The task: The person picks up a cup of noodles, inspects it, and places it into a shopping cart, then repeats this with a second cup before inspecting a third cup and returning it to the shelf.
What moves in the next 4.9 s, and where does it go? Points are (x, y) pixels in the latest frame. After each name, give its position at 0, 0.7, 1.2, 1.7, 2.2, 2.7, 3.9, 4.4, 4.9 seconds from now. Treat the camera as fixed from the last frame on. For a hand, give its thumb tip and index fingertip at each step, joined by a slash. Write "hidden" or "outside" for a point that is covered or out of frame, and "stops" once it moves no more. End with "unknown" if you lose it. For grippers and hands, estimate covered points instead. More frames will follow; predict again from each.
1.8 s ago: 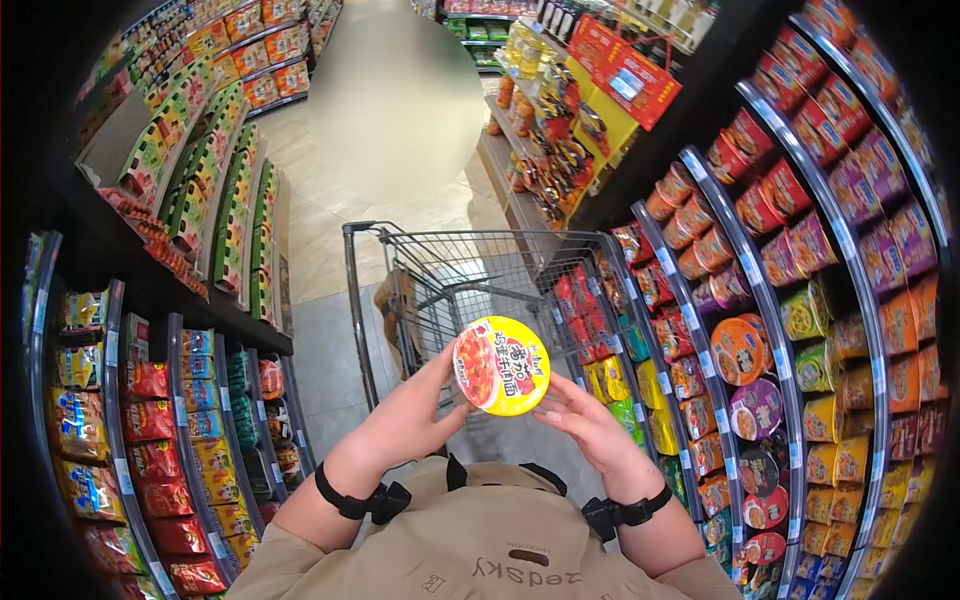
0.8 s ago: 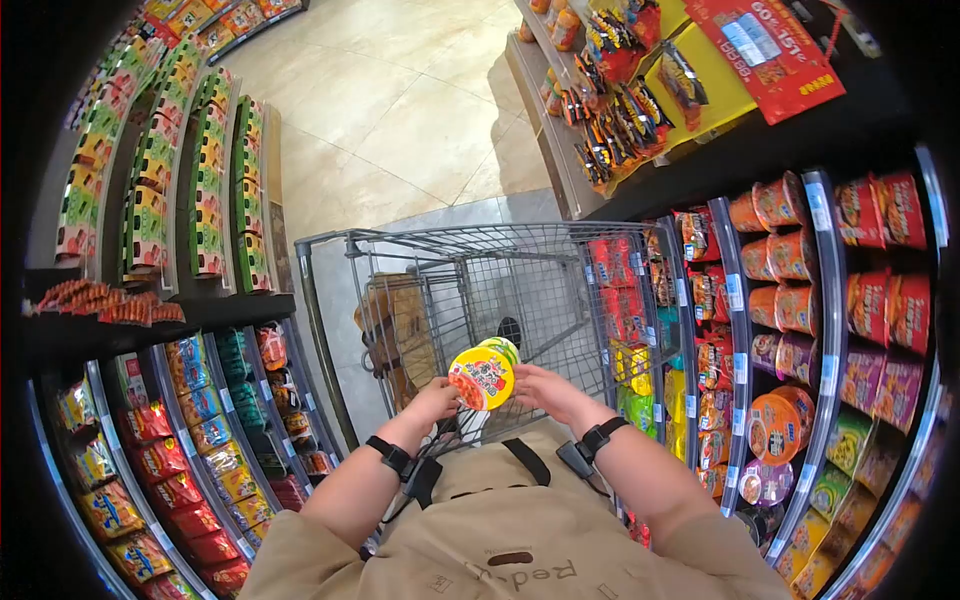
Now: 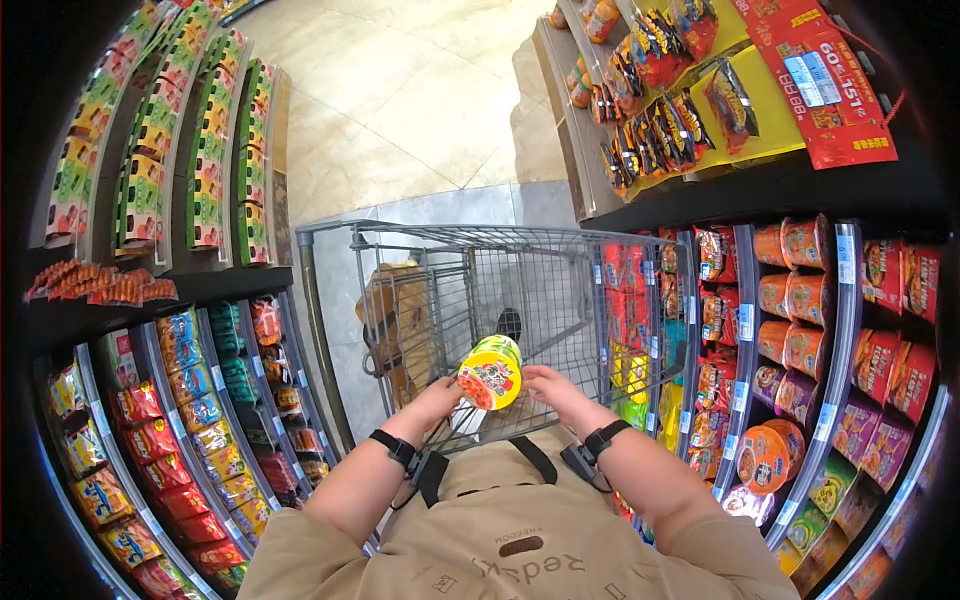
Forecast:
yellow tomato-egg noodle cup: (787, 558) (787, 558) (787, 558) (787, 558) (787, 558) (787, 558) (782, 569) (752, 587) outside
left hand: (467, 390)/(462, 382) (358, 437)/(365, 419) (390, 456)/(402, 447) (563, 505)/(573, 496) (672, 545)/(678, 541) (740, 563)/(751, 557) (774, 576)/(798, 562) (730, 594)/(761, 583) outside
right hand: (525, 384)/(519, 372) (574, 494)/(566, 477) (579, 556)/(575, 543) (614, 583)/(614, 572) outside/(640, 595) outside/(697, 596) outside/(772, 589) outside outside

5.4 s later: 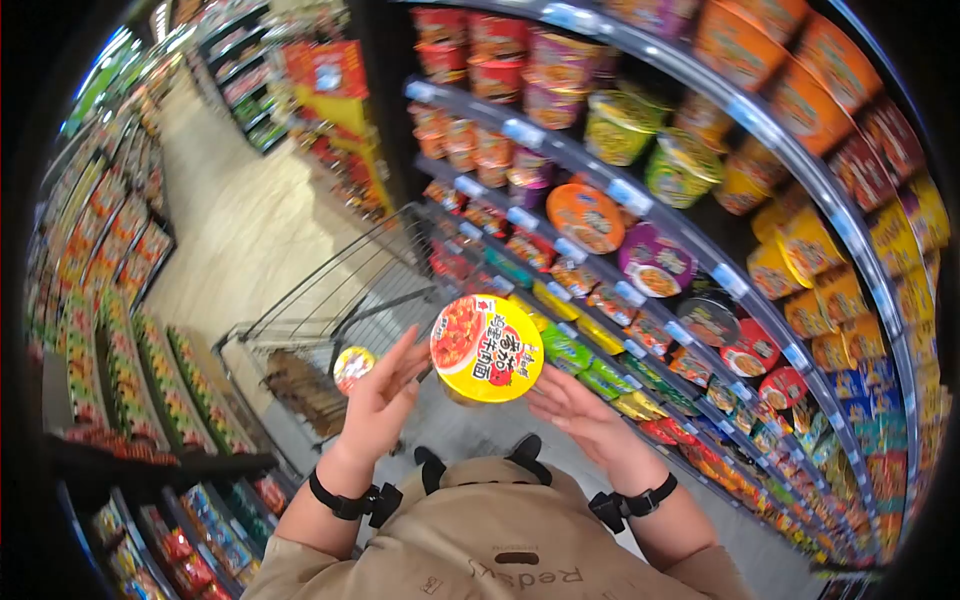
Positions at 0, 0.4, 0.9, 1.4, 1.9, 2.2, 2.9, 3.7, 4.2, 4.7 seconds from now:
yellow tomato-egg noodle cup: (486, 349) (276, 388) (240, 407) (286, 327) (390, 298) (407, 322) (402, 339) stops
left hand: (414, 389)/(414, 329) (254, 434)/(242, 392) (236, 448)/(221, 412) (272, 362)/(262, 336) (381, 314)/(387, 315) (408, 332)/(413, 330) (382, 312)/(395, 312) (274, 375)/(280, 370) (286, 416)/(292, 415) (307, 390)/(311, 387)
right hand: (557, 420)/(541, 365) (338, 431)/(323, 380) (284, 433)/(265, 390) (322, 337)/(315, 310) (394, 282)/(395, 282) (407, 309)/(410, 309) (404, 327)/(403, 328) (403, 291)/(406, 295) (476, 335)/(478, 334) (542, 378)/(537, 375)

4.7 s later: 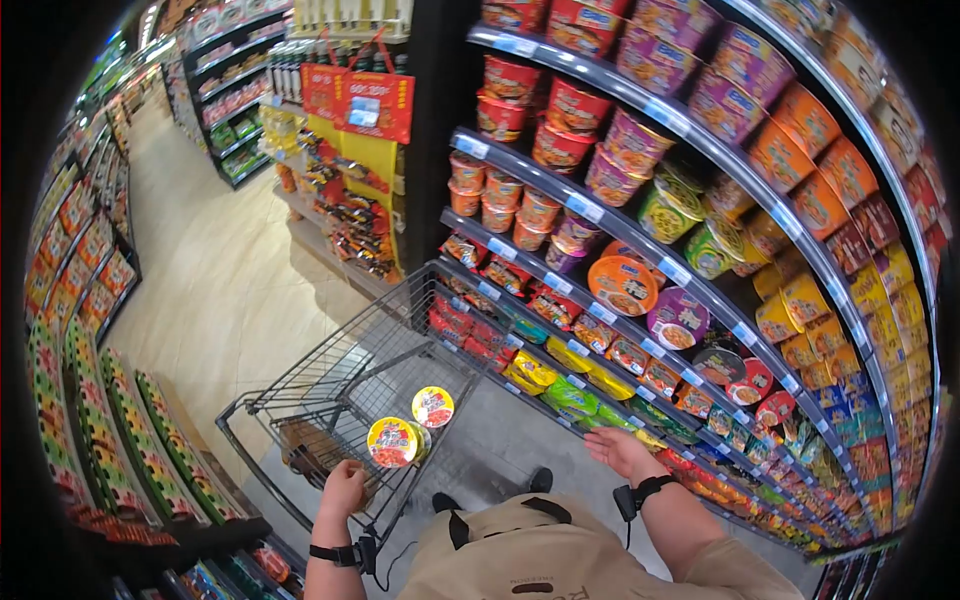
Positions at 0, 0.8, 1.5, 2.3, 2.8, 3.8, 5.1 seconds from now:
green swirl-lid noodle cup: (715, 247) (715, 247) (715, 242) (731, 297) (671, 382) (440, 398) (430, 404)
left hand: (361, 472)/(360, 467) (598, 394)/(602, 381) (728, 242)/(709, 225) (742, 317)/(731, 275) (689, 416)/(669, 377) (430, 427)/(407, 402) (431, 410)/(421, 423)
right hand: (601, 433)/(592, 430) (750, 442)/(742, 433) (743, 255)/(742, 244) (769, 331)/(763, 298) (725, 406)/(709, 364) (463, 383)/(455, 377) (436, 376)/(432, 381)

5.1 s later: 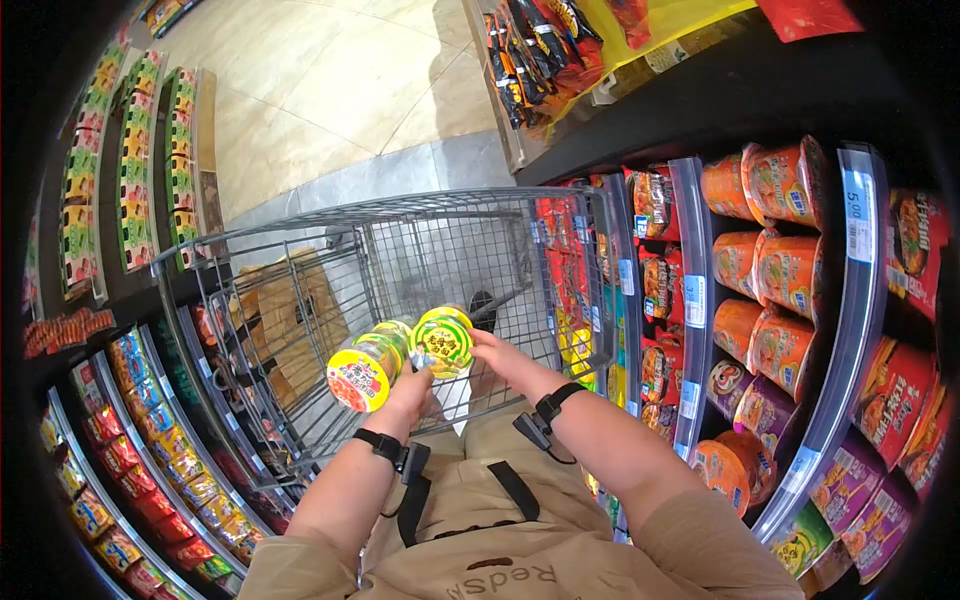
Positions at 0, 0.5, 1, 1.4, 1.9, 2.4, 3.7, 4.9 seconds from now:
green swirl-lid noodle cup: (804, 540) (804, 540) (804, 540) (804, 540) (804, 540) (812, 540) outside (356, 517)
left hand: (433, 369)/(415, 355) (412, 395)/(421, 365) (499, 570)/(528, 548) outside outside (813, 563)/(816, 527) outside (303, 528)/(313, 484)
right hand: (467, 350)/(462, 334) (572, 442)/(579, 412) outside outside outside (793, 590)/(808, 555) outside (410, 570)/(410, 516)

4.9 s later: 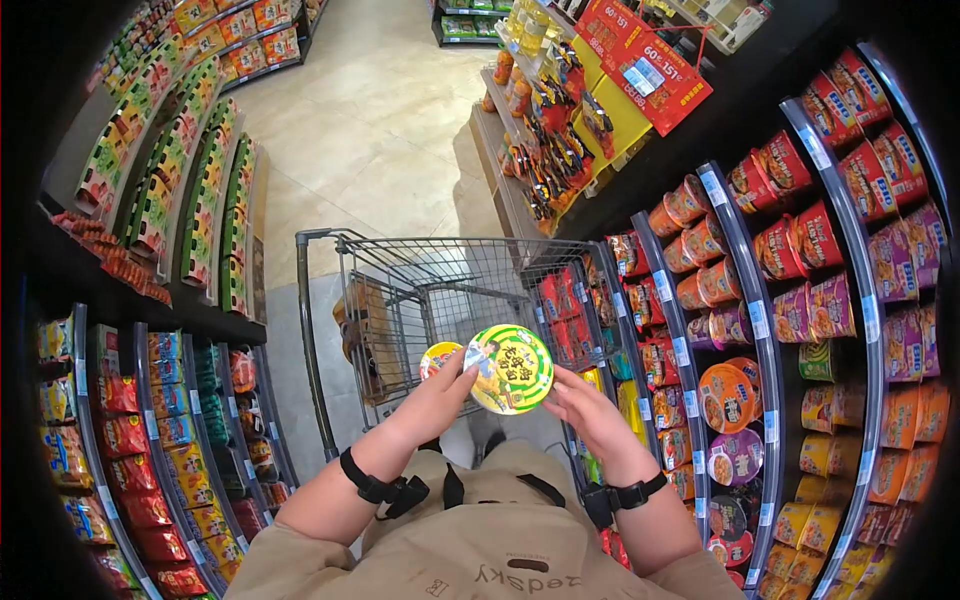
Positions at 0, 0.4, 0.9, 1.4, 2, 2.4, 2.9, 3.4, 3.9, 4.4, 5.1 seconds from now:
yellow tomato-egg noodle cup: (439, 360) (439, 360) (439, 360) (447, 372) (449, 373) (442, 372) (525, 349) (761, 486) (765, 538) (758, 545) (798, 501)
left hand: (472, 370)/(472, 353) (498, 351)/(485, 350) (497, 368)/(475, 361) (458, 356)/(454, 354) (429, 365)/(422, 360) (424, 379)/(416, 364) (503, 366)/(496, 310) (726, 502)/(791, 459) (758, 568)/(794, 503) (777, 550)/(786, 514) (799, 505)/(817, 477)
right hand: (560, 387)/(545, 367) (546, 337)/(532, 345) (530, 349)/(523, 343) (526, 322)/(514, 315) (462, 377)/(459, 376) (454, 367)/(451, 361) (580, 394)/(569, 359) (742, 544)/(788, 523) (741, 592)/(775, 564) (763, 578)/(769, 556) (782, 542)/(809, 528)

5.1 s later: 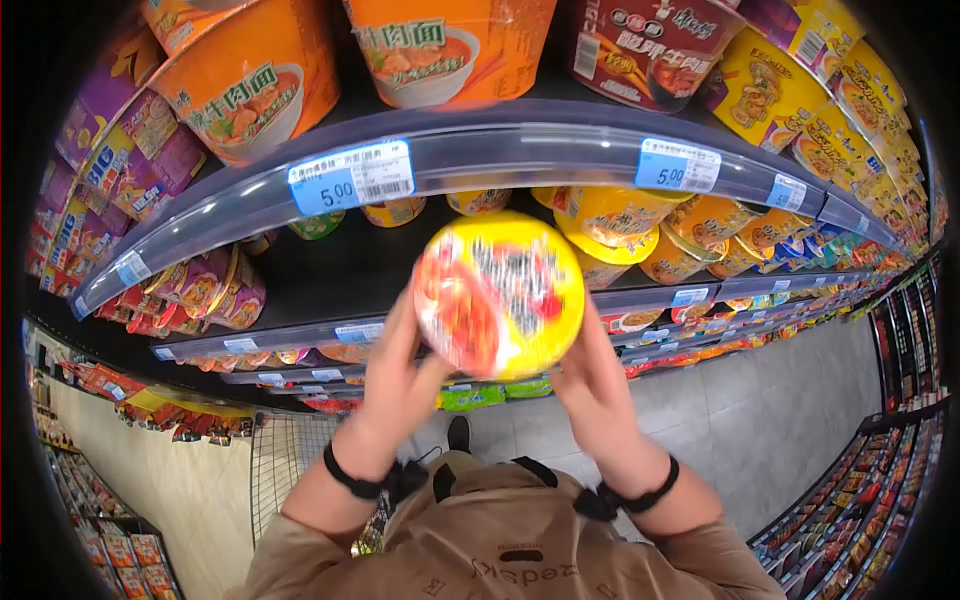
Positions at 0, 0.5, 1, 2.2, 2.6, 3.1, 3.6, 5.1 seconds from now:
yellow tomato-egg noodle cup: (498, 295) (483, 237) (499, 237) stops
green swirl-lid noodle cup: (329, 528) (329, 528) (329, 528) (329, 528) (329, 528) (322, 530) (263, 539) (345, 333)
left hand: (470, 341)/(435, 269) (449, 262)/(430, 205) (347, 357)/(319, 296) outside (320, 564)/(310, 556) (328, 554)/(319, 544) (286, 579)/(244, 553) (326, 405)/(271, 296)
right hand: (552, 383)/(571, 278) (519, 293)/(527, 206) (578, 369)/(560, 300) (339, 516)/(325, 513) (330, 516)/(324, 507) (326, 527)/(326, 517) (286, 540)/(267, 515) (435, 363)/(416, 259)

